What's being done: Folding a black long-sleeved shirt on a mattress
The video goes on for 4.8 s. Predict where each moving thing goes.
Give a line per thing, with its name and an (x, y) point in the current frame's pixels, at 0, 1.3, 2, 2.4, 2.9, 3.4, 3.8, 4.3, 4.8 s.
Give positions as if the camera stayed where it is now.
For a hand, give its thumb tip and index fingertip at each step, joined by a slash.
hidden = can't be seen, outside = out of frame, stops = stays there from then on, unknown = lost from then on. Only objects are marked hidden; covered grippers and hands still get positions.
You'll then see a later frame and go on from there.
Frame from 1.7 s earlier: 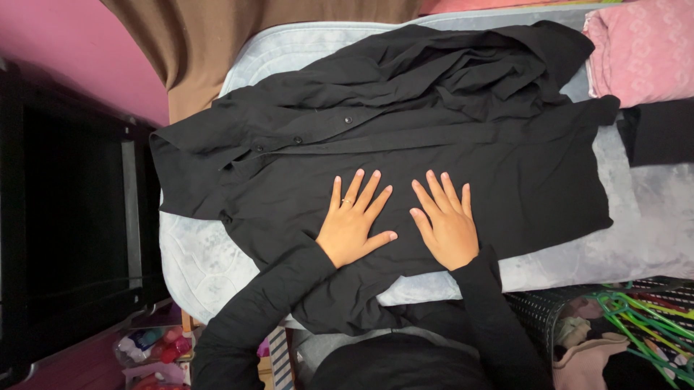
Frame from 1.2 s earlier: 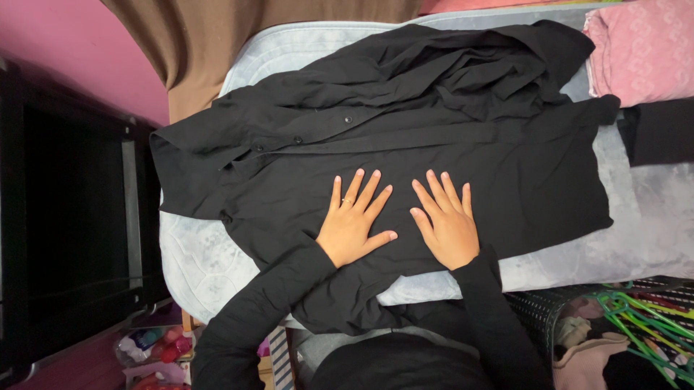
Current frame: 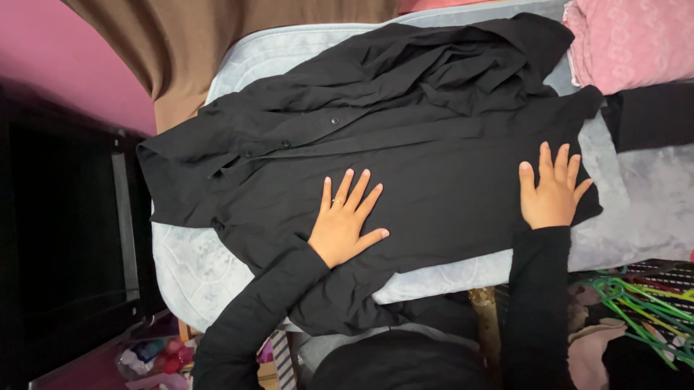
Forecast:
black long-sleeved button-up shirt: (385, 157) (383, 158) (378, 157) (387, 161) (395, 159) stops
right hand: (524, 166)/(545, 145) (562, 177)/(569, 161) (584, 188)/(582, 177) (555, 172)/(554, 165) (520, 174)/(519, 168) (520, 179)/(518, 168) (481, 195)/(481, 174) (482, 193)/(482, 173) (478, 198)/(478, 175)

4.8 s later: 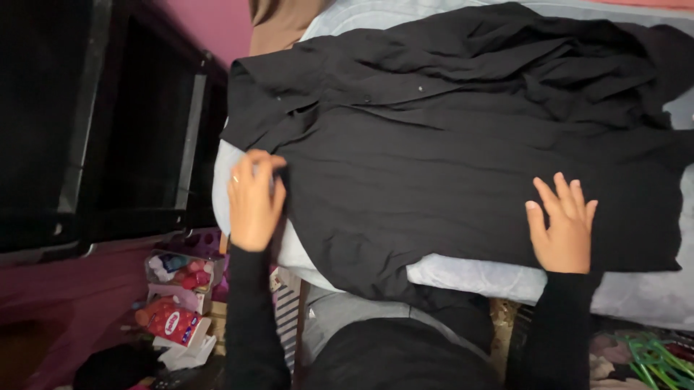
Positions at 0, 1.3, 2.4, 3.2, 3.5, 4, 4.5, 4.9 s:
black long-sleeved button-up shirt: (458, 141) (458, 144) (452, 132) (451, 130) stops
left hand: (280, 184)/(281, 166) (315, 257)/(347, 232) (312, 151)/(316, 143) (319, 148)/(312, 149) (323, 146)/(313, 147) (343, 157)/(318, 134) (325, 142)/(315, 143) (322, 134)/(314, 134)
right hand: (529, 205)/(536, 182) (522, 263)/(508, 225) (625, 199)/(622, 183) (416, 198)/(402, 191) (450, 134)/(444, 124) (545, 180)/(537, 170) (649, 185)/(664, 164) (675, 210)/(681, 198)

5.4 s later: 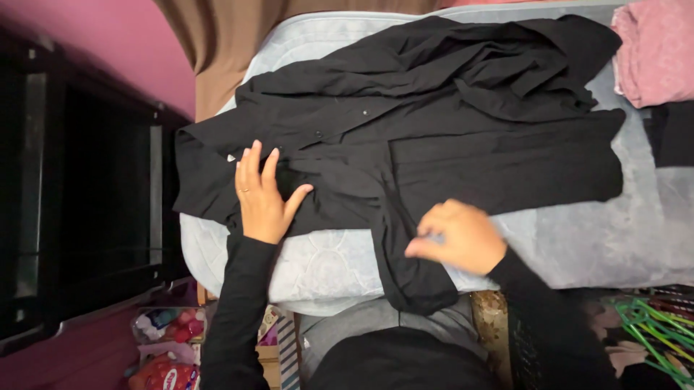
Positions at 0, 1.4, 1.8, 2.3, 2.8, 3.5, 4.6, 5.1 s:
black long-sleeved button-up shirt: (401, 135) (396, 135) (390, 136) (388, 127) stops
left hand: (308, 186)/(273, 152) (284, 206)/(280, 198) (285, 217)/(287, 215) (368, 189)/(367, 153) (386, 177)/(376, 137) stops
right hand: (418, 242)/(433, 232) (617, 167)/(612, 162) (588, 184)/(579, 182) (438, 171)/(436, 146) (394, 159)/(398, 125) (393, 159)/(399, 125) (415, 145)/(437, 111) (437, 134)/(455, 108)

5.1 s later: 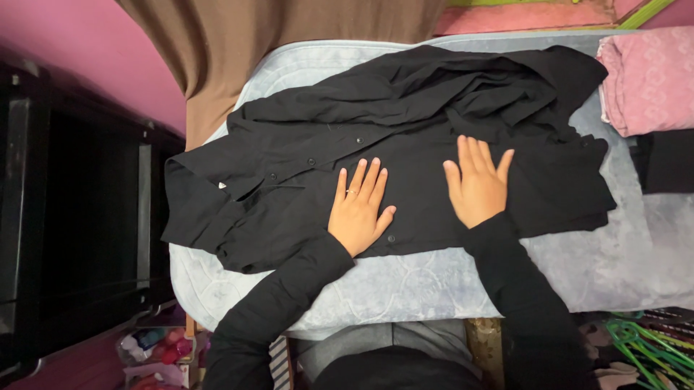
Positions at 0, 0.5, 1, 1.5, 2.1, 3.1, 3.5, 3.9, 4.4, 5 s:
black long-sleeved button-up shirt: (391, 159) (391, 159) (391, 159) (391, 159) (400, 159) (403, 180) (407, 173) stops
left hand: (392, 209)/(382, 170) (389, 211)/(377, 171) (351, 217)/(322, 176) (349, 261)/(335, 200) (289, 240)/(302, 208) (310, 221)/(305, 187) (311, 193)/(312, 166) (307, 189)/(310, 175) (293, 194)/(297, 195) (280, 201)/(285, 200)
right hand: (445, 166)/(461, 139) (403, 197)/(408, 163) (421, 200)/(430, 164) (550, 198)/(569, 169) (563, 222)/(541, 180) (536, 205)/(534, 169) (476, 156)/(474, 138) (431, 139)/(422, 117) (494, 86)/(499, 79) (526, 75)/(528, 61)

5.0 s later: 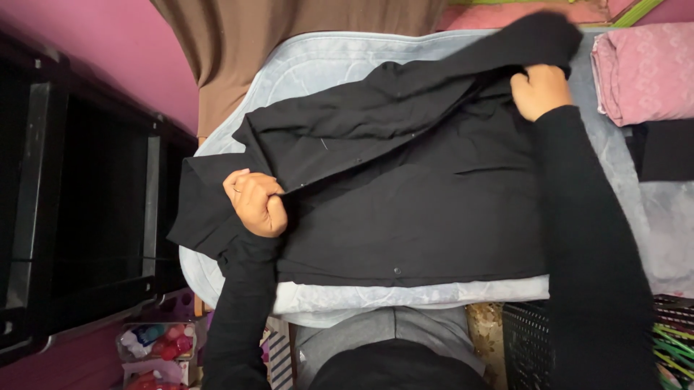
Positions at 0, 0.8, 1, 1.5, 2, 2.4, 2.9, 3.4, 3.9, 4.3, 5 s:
black long-sleeved button-up shirt: (401, 171) (399, 170) (402, 169) (404, 184) (404, 179) (402, 179) (401, 184) (409, 184) (404, 185) (406, 182) (411, 171)
left hand: (273, 192)/(279, 191) (269, 195)/(278, 196) (273, 196)/(281, 196) (267, 173)/(271, 170) (298, 147)/(280, 114) (280, 139)/(277, 133) (274, 141)/(271, 135) (233, 129)/(227, 124) (307, 146)/(290, 116) (306, 122)/(299, 119) (285, 91)/(275, 90)
right hand: (523, 80)/(526, 66) (495, 62)/(501, 52) (568, 31)/(575, 13) (538, 220)/(533, 206) (544, 114)/(558, 107) (502, 130)/(504, 135) (496, 134)/(516, 121) (612, 103)/(635, 97) (515, 150)/(523, 148) (585, 117)/(594, 107) (572, 90)/(585, 79)

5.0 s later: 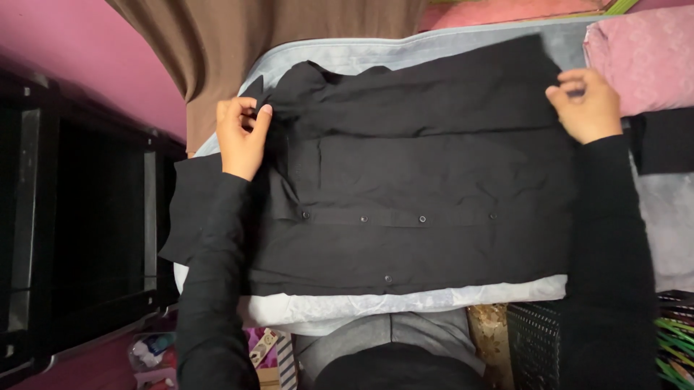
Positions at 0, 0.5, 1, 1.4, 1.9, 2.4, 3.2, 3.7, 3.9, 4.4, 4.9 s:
left hand: (268, 108)/(257, 107) (265, 107)/(255, 109) (272, 130)/(247, 91) (244, 230)/(229, 183) (190, 164)/(178, 171) (279, 217)/(272, 199) (274, 208)/(271, 195) (247, 199)/(250, 196) (246, 220)/(254, 212) (361, 182)/(361, 149) (372, 178)/(357, 141)
right hand: (555, 89)/(567, 76) (582, 77)/(584, 81) (570, 86)/(591, 65) (550, 151)/(559, 131) (543, 154)/(549, 132) (546, 158)/(551, 140) (537, 196)/(525, 168) (585, 170)/(570, 154) (547, 192)/(535, 183) (491, 169)/(490, 142) (456, 157)/(464, 129)

